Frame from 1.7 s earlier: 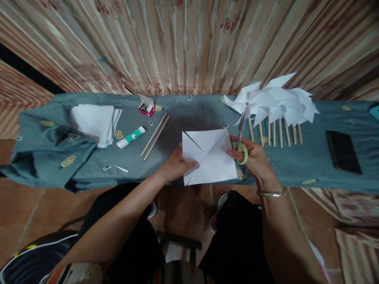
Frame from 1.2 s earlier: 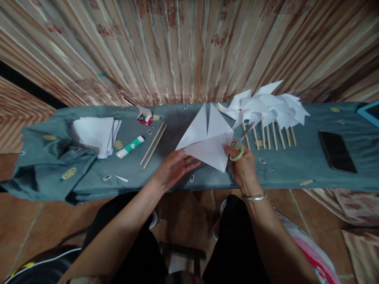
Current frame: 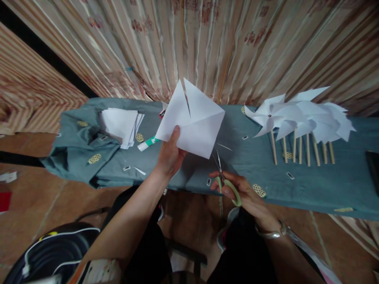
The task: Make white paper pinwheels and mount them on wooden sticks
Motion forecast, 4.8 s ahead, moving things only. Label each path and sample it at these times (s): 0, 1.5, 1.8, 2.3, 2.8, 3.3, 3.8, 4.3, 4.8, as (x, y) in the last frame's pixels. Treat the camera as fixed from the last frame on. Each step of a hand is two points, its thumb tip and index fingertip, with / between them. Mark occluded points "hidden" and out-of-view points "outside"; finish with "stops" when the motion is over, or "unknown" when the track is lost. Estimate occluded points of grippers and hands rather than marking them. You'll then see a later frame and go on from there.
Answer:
white paper square with diagonal slits: (191, 122) (199, 128) (199, 127) (199, 127) (204, 133) (204, 133) (208, 137) stops
left hand: (179, 126)/(177, 118) (187, 132)/(188, 125) (187, 131)/(186, 123) (186, 131)/(186, 124) (191, 134)/(192, 127) (192, 134)/(193, 128) (195, 138)/(198, 135) stops
right hand: (219, 187)/(210, 178) (212, 189)/(207, 180) (211, 190)/(207, 179) (211, 190)/(207, 180) (211, 188)/(208, 179) stops

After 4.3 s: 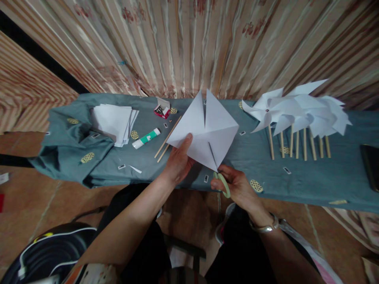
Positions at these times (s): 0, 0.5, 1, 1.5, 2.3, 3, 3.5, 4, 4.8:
white paper square with diagonal slits: (205, 133) (206, 134) (208, 135) (207, 135) (207, 136) (192, 123) (220, 159) (222, 150) (202, 134)
scissors with pale green handles: (217, 171) (218, 172) (219, 173) (219, 172) (218, 172) (240, 174) (262, 155) (258, 154) (236, 158)
left hand: (192, 134)/(195, 130) (194, 135)/(196, 133) (193, 137)/(197, 134) (193, 137)/(197, 135) (193, 137)/(196, 135) (180, 125)/(181, 118) (212, 153)/(210, 150) (193, 132)/(214, 137) (198, 144)/(194, 128)
right hand: (208, 184)/(208, 175) (208, 183)/(206, 172) (210, 182)/(207, 176) (209, 183)/(206, 174) (208, 181)/(209, 179) (233, 181)/(228, 177) (243, 165)/(245, 155) (237, 158)/(239, 156) (221, 162)/(222, 157)

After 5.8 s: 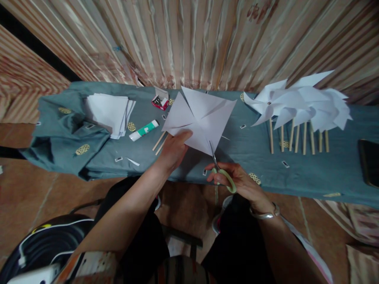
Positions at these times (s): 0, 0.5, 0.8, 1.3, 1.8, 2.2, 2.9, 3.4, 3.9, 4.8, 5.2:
white paper square with diagonal slits: (198, 121) (198, 121) (198, 120) (196, 120) (195, 119) (195, 120) (198, 122) (202, 126) (204, 128) (206, 131) (208, 132)
left hand: (194, 132)/(192, 123) (194, 133)/(189, 131) (193, 132)/(192, 126) (192, 131)/(190, 126) (192, 131)/(191, 123) (196, 133)/(193, 122) (198, 137)/(196, 125) (202, 142)/(198, 131) (202, 144)/(198, 132) (204, 146)/(199, 138) (204, 147)/(200, 139)

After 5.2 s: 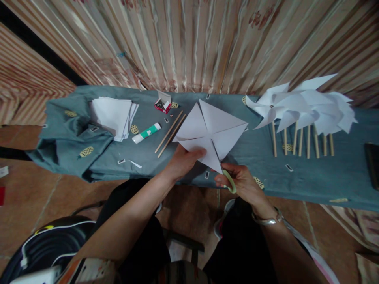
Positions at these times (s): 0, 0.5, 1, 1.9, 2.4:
white paper square with diagonal slits: (210, 135) (209, 134) (212, 135) (204, 136) (204, 147)
scissors with pale green handles: (222, 170) (222, 168) (222, 172) (251, 152) (250, 147)
left hand: (206, 150)/(202, 142) (206, 150)/(202, 141) (207, 150)/(204, 142) (203, 148)/(200, 134) (191, 150)/(180, 127)
right hand: (211, 182)/(214, 178) (210, 180)/(220, 181) (210, 182)/(218, 182) (248, 160)/(260, 148) (250, 150)/(247, 145)

